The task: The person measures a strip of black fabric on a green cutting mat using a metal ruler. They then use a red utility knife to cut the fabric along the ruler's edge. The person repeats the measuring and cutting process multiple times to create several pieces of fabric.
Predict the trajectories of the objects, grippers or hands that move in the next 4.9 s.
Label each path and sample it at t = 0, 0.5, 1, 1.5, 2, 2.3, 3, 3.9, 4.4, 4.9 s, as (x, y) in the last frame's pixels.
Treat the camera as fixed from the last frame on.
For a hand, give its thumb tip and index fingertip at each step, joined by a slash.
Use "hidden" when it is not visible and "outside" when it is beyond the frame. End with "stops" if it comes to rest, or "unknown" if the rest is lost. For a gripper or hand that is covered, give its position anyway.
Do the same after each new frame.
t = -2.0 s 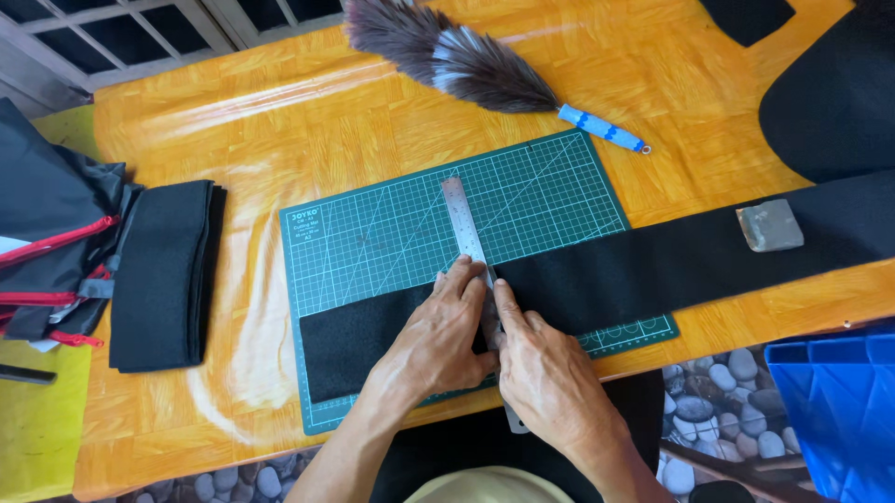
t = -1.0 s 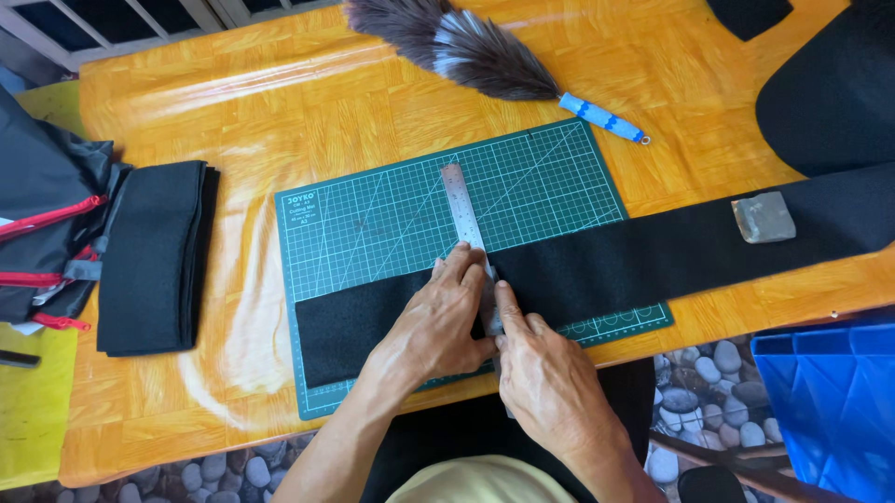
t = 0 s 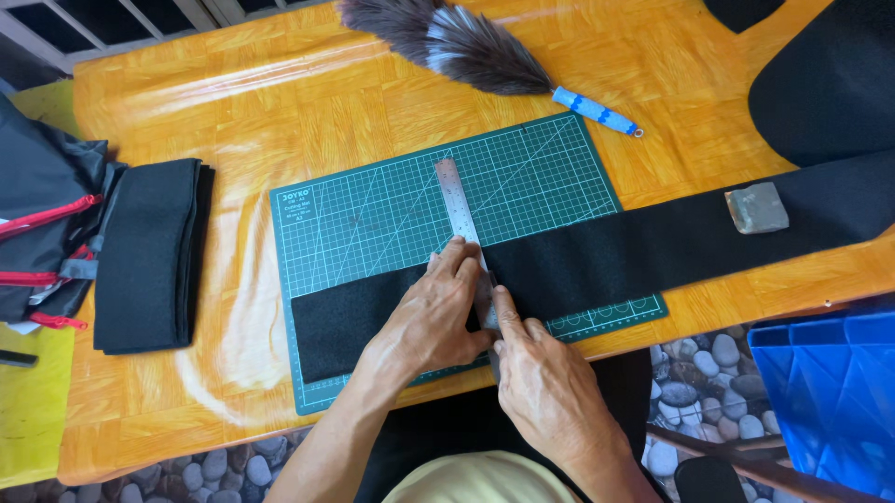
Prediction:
red utility knife: (495, 292) (498, 300) (498, 295) (500, 297) (501, 306) (503, 311) (507, 325) (512, 339) (513, 344) (515, 347)
right hand: (497, 347)/(498, 287) (498, 354)/(501, 294) (499, 354)/(502, 294) (499, 354)/(503, 295) (503, 364)/(504, 303) (506, 373)/(506, 308) (514, 389)/(510, 322) (516, 407)/(513, 338) (517, 413)/(516, 345) (521, 417)/(517, 348)

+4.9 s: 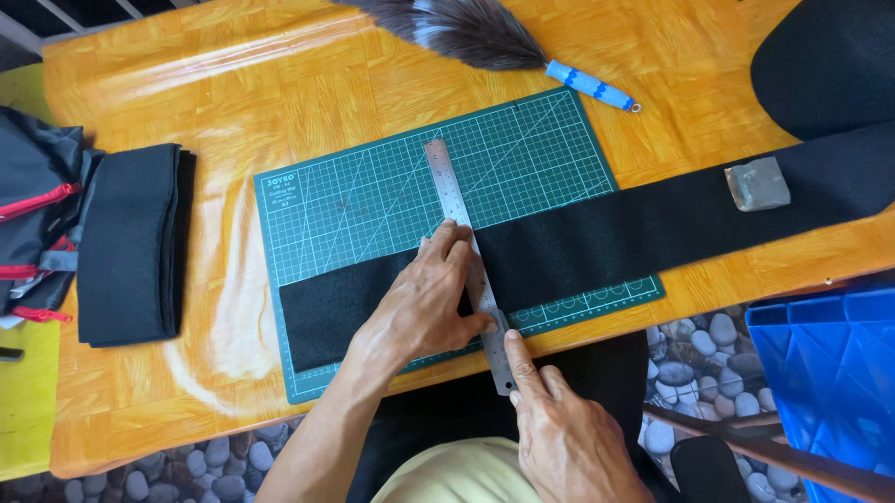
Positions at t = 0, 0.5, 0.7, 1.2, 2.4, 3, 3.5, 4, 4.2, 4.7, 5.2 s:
red utility knife: (508, 333) (508, 335) (510, 338) (543, 358) (566, 324) (577, 326) (524, 278) (491, 267) (488, 266) (481, 253) (481, 257)
right hand: (513, 403)/(509, 334) (514, 407)/(511, 336) (516, 411)/(514, 340) (540, 400)/(544, 332) (561, 361)/(572, 295) (569, 364)/(582, 295) (523, 315)/(524, 246) (494, 302)/(492, 236) (490, 301)/(490, 238) (492, 311)/(484, 242) (494, 323)/(489, 251)

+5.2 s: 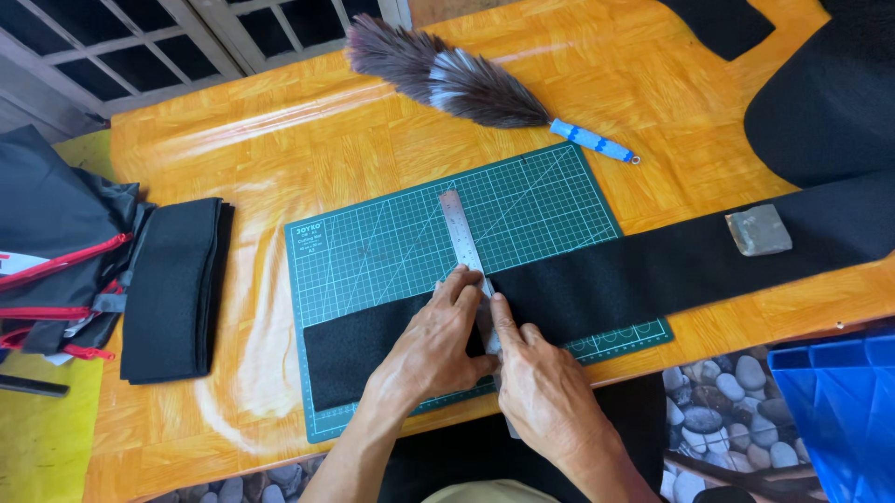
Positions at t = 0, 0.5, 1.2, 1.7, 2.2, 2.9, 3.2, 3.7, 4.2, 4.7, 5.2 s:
red utility knife: (492, 299) (494, 307) (499, 320) (500, 326) (503, 333) (508, 342) (510, 347) (511, 347) (513, 353) (515, 362) (517, 371)
right hand: (505, 362)/(499, 293) (507, 369)/(501, 304) (513, 381)/(502, 316) (518, 391)/(505, 323) (525, 401)/(509, 331) (532, 413)/(514, 343) (537, 422)/(515, 346) (539, 424)/(515, 347) (544, 429)/(518, 352) (535, 435)/(519, 362) (535, 449)/(521, 372)

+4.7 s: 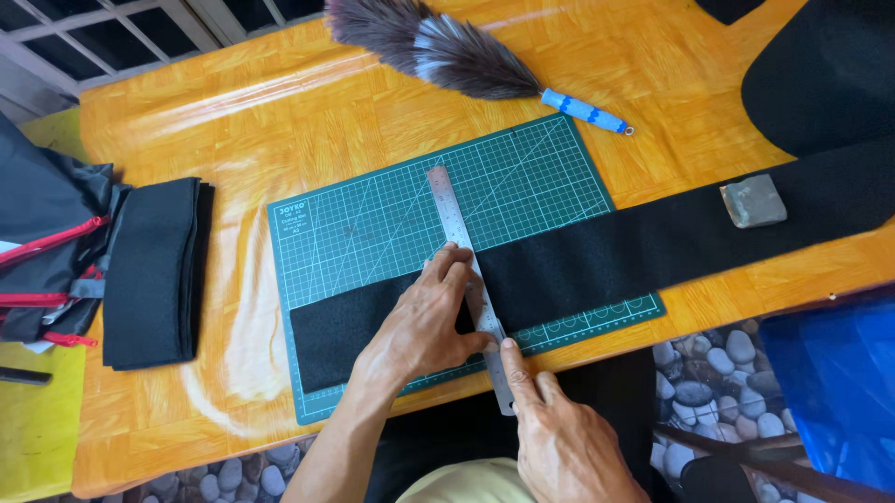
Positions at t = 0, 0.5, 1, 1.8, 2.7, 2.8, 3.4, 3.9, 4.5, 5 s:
red utility knife: (503, 341) (506, 350) (507, 352) (511, 357) (568, 357) (573, 353) (540, 309) (496, 288) (488, 286) (479, 271)
right hand: (524, 413)/(507, 340) (524, 426)/(510, 350) (523, 429)/(513, 353) (520, 432)/(514, 355) (565, 399)/(568, 322) (569, 393)/(574, 315) (537, 347)/(537, 274) (499, 322)/(495, 256) (493, 319)/(490, 257) (490, 323)/(483, 260)

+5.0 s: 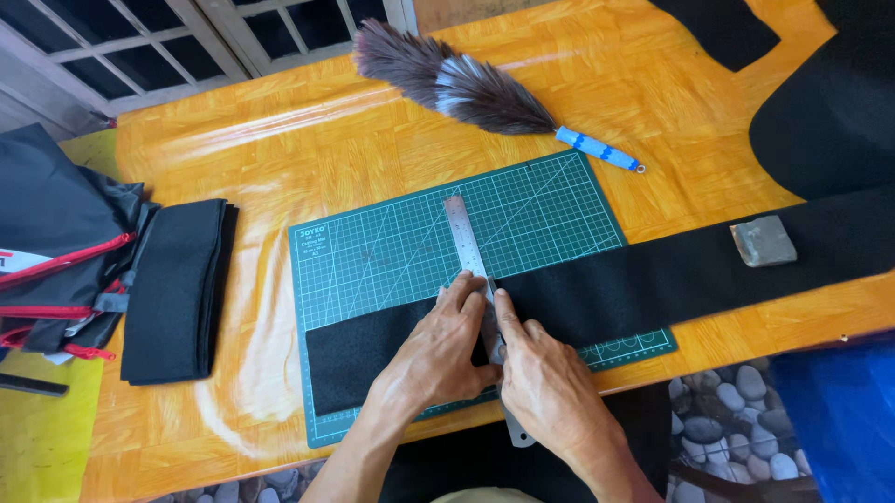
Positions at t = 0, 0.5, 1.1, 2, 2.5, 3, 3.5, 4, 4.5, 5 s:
red utility knife: (496, 300) (494, 301) (496, 309) (503, 329) (506, 333) (510, 344) (513, 359) (516, 367) (520, 376) (522, 381)
right hand: (506, 352)/(500, 290) (510, 367)/(499, 297) (514, 376)/(502, 308) (525, 393)/(508, 327) (526, 402)/(512, 335) (532, 418)/(514, 345) (538, 437)/(518, 357) (538, 447)/(522, 367) (537, 459)/(524, 375) (536, 463)/(526, 382)

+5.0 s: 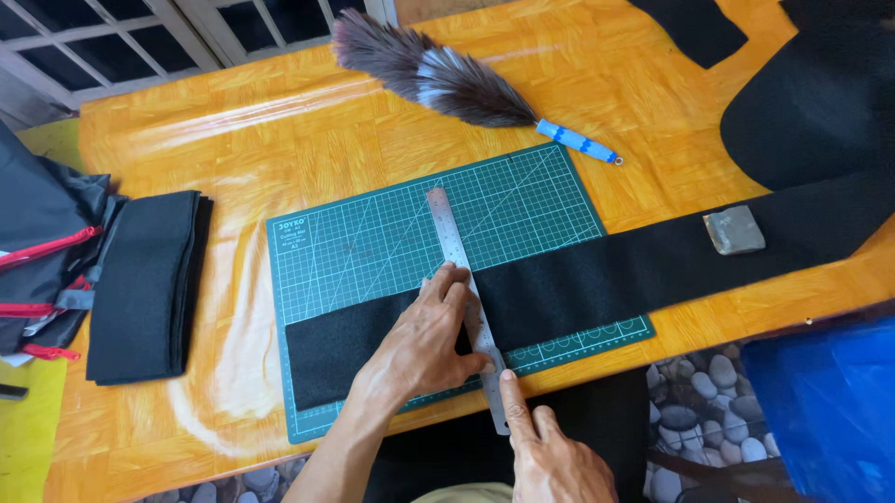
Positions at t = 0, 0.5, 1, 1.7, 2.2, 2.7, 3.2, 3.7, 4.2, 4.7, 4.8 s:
red utility knife: (503, 372) (505, 374) (508, 380) (573, 376) (559, 351) (529, 327) (493, 310) (485, 304) (475, 288) (477, 296) (478, 299)
right hand: (517, 452)/(507, 372) (522, 448)/(508, 374) (524, 445)/(512, 382) (573, 417)/(575, 346) (559, 388)/(561, 317) (527, 365)/(526, 293) (498, 342)/(493, 279) (490, 339)/(486, 279) (492, 347)/(480, 282) (492, 358)/(482, 294) (493, 361)/(483, 297)

